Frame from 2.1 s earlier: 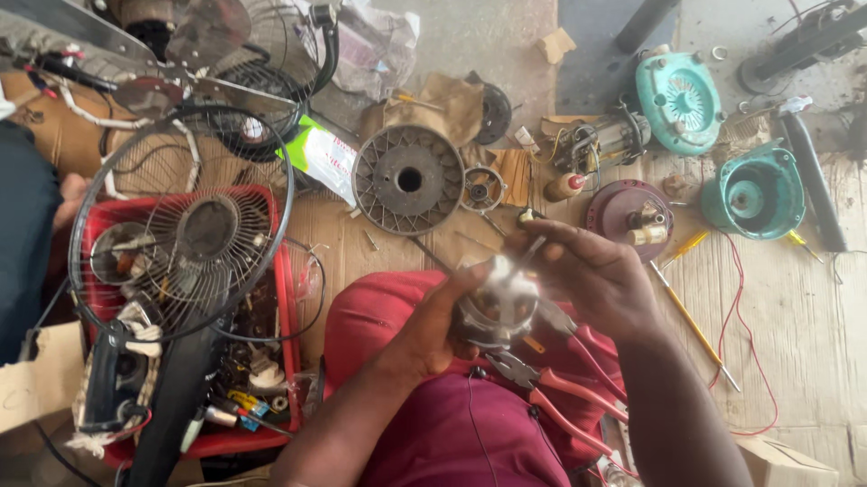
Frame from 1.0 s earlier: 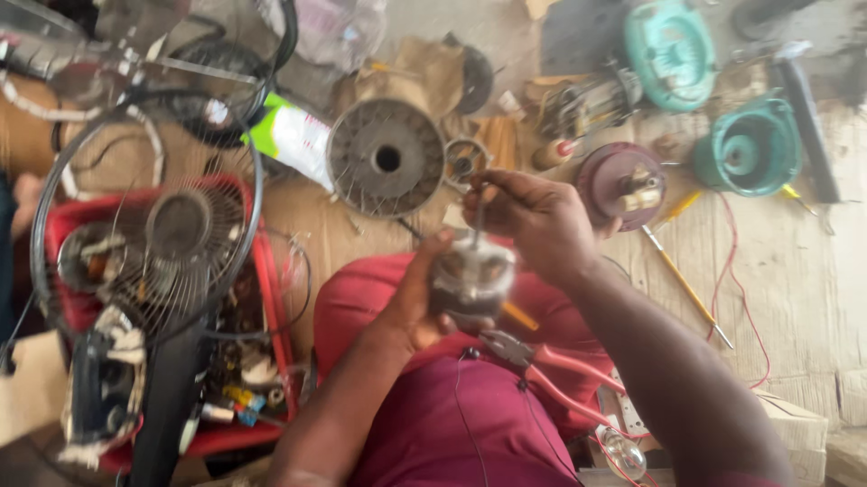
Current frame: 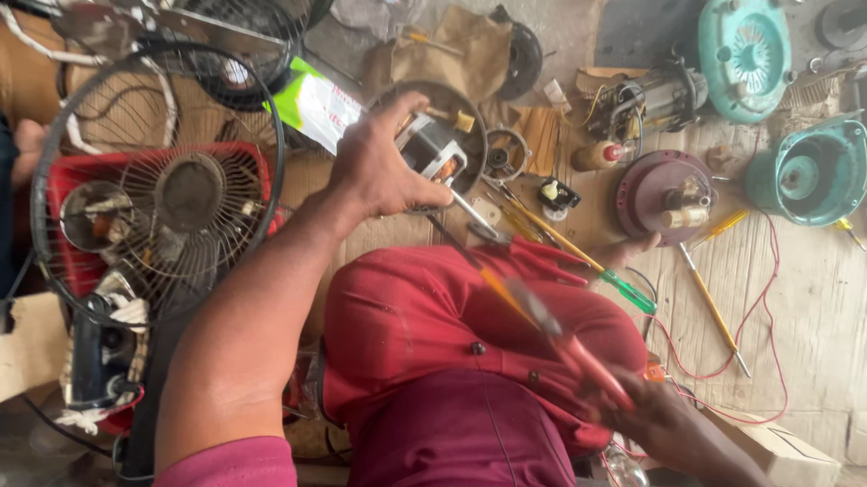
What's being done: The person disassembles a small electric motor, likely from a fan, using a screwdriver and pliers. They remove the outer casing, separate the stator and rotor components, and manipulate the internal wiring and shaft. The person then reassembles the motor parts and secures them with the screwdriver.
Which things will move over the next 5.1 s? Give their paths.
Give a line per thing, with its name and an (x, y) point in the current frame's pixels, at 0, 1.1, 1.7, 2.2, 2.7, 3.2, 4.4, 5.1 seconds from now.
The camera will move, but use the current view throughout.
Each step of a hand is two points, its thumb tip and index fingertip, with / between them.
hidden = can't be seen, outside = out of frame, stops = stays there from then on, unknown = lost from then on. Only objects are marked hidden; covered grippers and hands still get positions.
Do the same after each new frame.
small electric motor with shaft: (428, 149) (431, 157) (432, 159) (431, 160) (429, 159) (428, 151) (393, 170) (397, 229)
pink-handled combination pliers: (569, 345) (529, 298) (508, 301) (516, 306) (517, 304) (513, 301) (562, 441) (562, 441)
red-handled cutting pliers: (545, 254) (545, 254) (545, 254) (545, 254) hidden hidden hidden (581, 221)
left hand: (446, 198)/(421, 103) (442, 205)/(427, 114) (440, 211)/(430, 116) (442, 210)/(431, 118) (440, 209)/(427, 112) (439, 204)/(424, 108) (427, 208)/(386, 133) (410, 287)/(382, 177)
right hand: (597, 415)/(587, 380) (562, 377)/(563, 365) (533, 385)/(537, 331) (559, 392)/(545, 388) (545, 385)/(555, 371) (562, 363)/(547, 321) (587, 269)/(586, 258) (571, 253)/(562, 251)

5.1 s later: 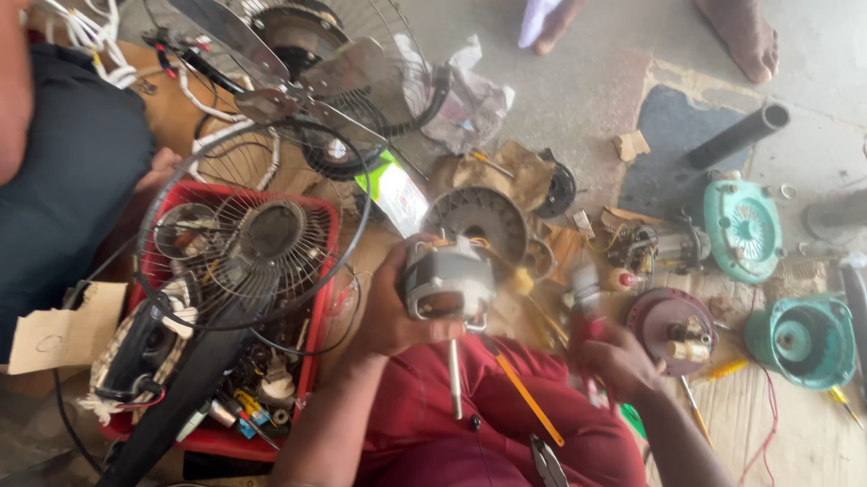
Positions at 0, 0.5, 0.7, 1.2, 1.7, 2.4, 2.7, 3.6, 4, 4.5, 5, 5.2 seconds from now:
small electric motor with shaft: (448, 283) (468, 344) (459, 319) (461, 302) (448, 304) (464, 249) (466, 250) (470, 260) stops
pink-handled combination pliers: (549, 464) (549, 464) (549, 464) (549, 464) (549, 464) (549, 464) (549, 464) (573, 445) (551, 402) (539, 403) (541, 406) (545, 410)
red-handled cutting pliers: (588, 314) (553, 289) (590, 291) (693, 437) (522, 356) (626, 387) (611, 364) (607, 356) stops
left hand: (453, 328)/(442, 243) (446, 387)/(472, 286) (451, 375)/(452, 268) (457, 366)/(448, 255) (446, 367)/(433, 256) (485, 279)/(446, 212) (491, 275)/(446, 214) (493, 291)/(452, 227) (490, 290)/(451, 227) stops
right hand: (577, 343)/(569, 341) (515, 331)/(516, 317) (552, 313)/(547, 306) (574, 392)/(565, 383) (535, 378)/(521, 378) (626, 425)/(637, 409) (616, 398)/(639, 395) outside outside outside/(566, 422) outside/(549, 433) outside/(551, 434)

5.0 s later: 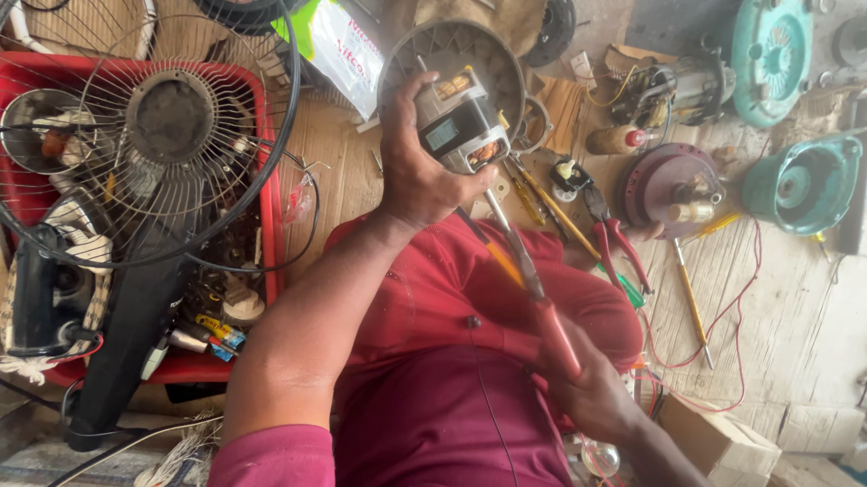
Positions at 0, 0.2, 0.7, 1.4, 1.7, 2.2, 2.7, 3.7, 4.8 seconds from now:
small electric motor with shaft: (461, 122) (462, 127) (467, 121) (487, 189) (555, 245) (528, 139) (442, 94) (435, 143) (465, 122)
pink-handled combination pliers: (542, 304) (543, 306) (537, 302) (544, 363) stops
round grey ribbed motor housing: (451, 88) (451, 88) (451, 88) (451, 88) (451, 88) (451, 88) (435, 95) (431, 133) (448, 119)
long green-handled screwdriver: (583, 243) (583, 243) (583, 243) (583, 243) (583, 243) (583, 243) (583, 243) (544, 202) (651, 203)
left hand: (485, 160)/(431, 75) (485, 159)/(434, 78) (489, 158)/(441, 67) (441, 121)/(494, 145) (488, 158)/(575, 222) (385, 122)/(357, 106) (380, 91)/(391, 83) (388, 139)/(392, 130) (476, 128)/(479, 107)
right hand: (546, 381)/(539, 316) (553, 378)/(540, 315) (550, 369)/(541, 352) (622, 331)/(645, 255) (590, 258)/(558, 151) (553, 121)/(542, 118) (485, 64)/(522, 22) (550, 207)/(557, 213) (663, 272)/(669, 238)

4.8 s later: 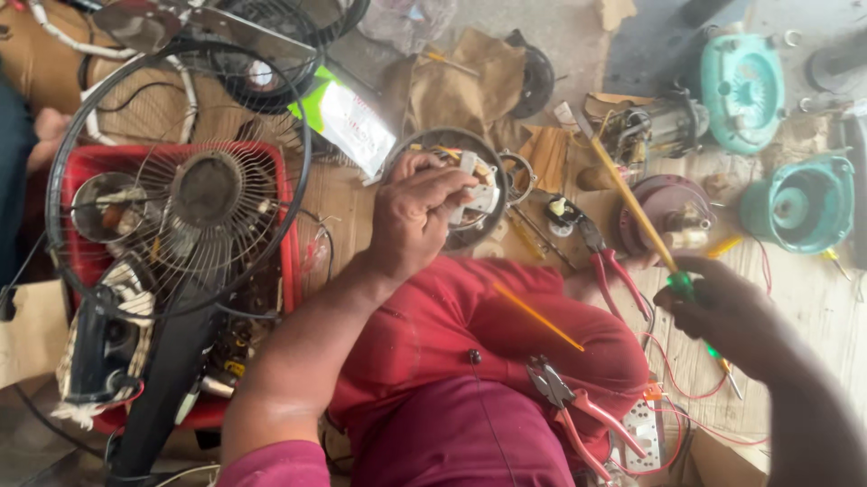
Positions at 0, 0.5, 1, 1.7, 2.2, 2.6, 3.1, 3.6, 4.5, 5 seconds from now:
small electric motor with shaft: (463, 189) (452, 193) (454, 199) (460, 201) (461, 198) (463, 190) (462, 190) (462, 188) (423, 182) (423, 182)
round grey ribbed motor housing: (450, 188) (444, 190) (440, 192) (446, 193) (446, 197) (450, 189) (449, 188) (451, 187) (430, 176) (430, 176)
long green-handled screwdriver: (653, 239) (765, 289) (694, 198) (678, 194) (641, 190) (587, 163) (631, 221) (726, 277) (512, 327) (556, 258)
left hand: (474, 193)/(474, 177) (469, 195)/(457, 181) (504, 218)/(518, 194) (503, 219)/(513, 200) (460, 195)/(477, 190) (471, 188)/(476, 174) (462, 187)/(469, 172) (468, 188)/(465, 173) (521, 202)/(529, 182) (521, 203)/(545, 165)
right hand: (676, 304)/(677, 271) (746, 282)/(758, 243) (726, 203)/(736, 162) (682, 185)/(680, 174) (631, 164)/(611, 150) (835, 35)/(706, 45) outside/(735, 201) (551, 186)/(593, 155) (537, 214)/(540, 171) (530, 204)/(534, 154)

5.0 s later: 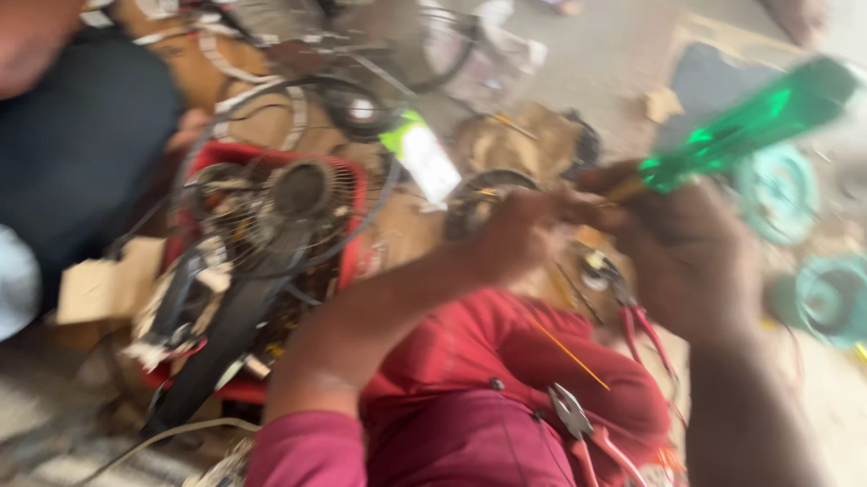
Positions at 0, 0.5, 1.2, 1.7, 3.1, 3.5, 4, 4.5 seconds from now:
small electric motor with shaft: (488, 210) (488, 210) (505, 220) (504, 219) (523, 220) (534, 228) stops
round grey ribbed motor housing: (492, 210) (492, 210) (497, 218) (499, 217) (514, 221) (526, 226) (518, 228) (518, 227)
long green-handled screwdriver: (684, 165) (711, 157) (731, 188) (788, 227) (720, 199) (697, 169) (659, 146) (644, 147)
left hand: (586, 229)/(613, 199) (587, 227)/(600, 203) (533, 270)/(539, 236) (542, 248)/(544, 242) (471, 227)/(469, 222) (498, 221)/(493, 195) (510, 232)/(505, 197) (510, 235)/(506, 198)
right hand: (606, 216)/(616, 177) (609, 220)/(623, 181) (622, 227)/(631, 193) (679, 238)/(684, 211) (619, 363)/(635, 322) (694, 250)/(737, 162) (674, 151)/(715, 118) (676, 176)/(671, 130)

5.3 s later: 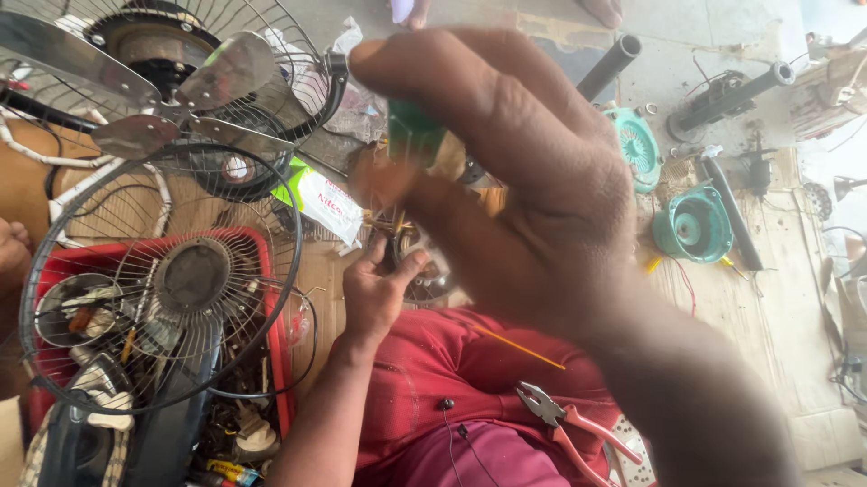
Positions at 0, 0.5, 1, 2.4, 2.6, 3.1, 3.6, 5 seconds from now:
small electric motor with shaft: (424, 271) (435, 253) (422, 265) (418, 249) (417, 253) (411, 233) (414, 239) (422, 240)
round grey ribbed motor housing: (417, 266) (433, 250) (424, 263) (416, 252) (415, 256) (414, 234) (411, 243) (412, 248)
long green-handled screwdriver: (410, 142) (383, 176) hidden (390, 102) (395, 120) (400, 95) (426, 130) (451, 126)
left hand: (424, 256)/(416, 230) (429, 244)/(419, 224) (424, 243)/(410, 209) (412, 235)/(393, 206) (411, 237)/(392, 209) (411, 231)/(389, 199) (410, 236)/(390, 200) (380, 230)/(384, 210)
right hand: (378, 198)/(398, 130) (334, 76)/(318, 116) (365, 29)/(327, 46) (391, 156)/(386, 119) (386, 165)/(391, 130) (392, 160)/(387, 108) (385, 184)/(384, 134) (406, 187)/(402, 139)

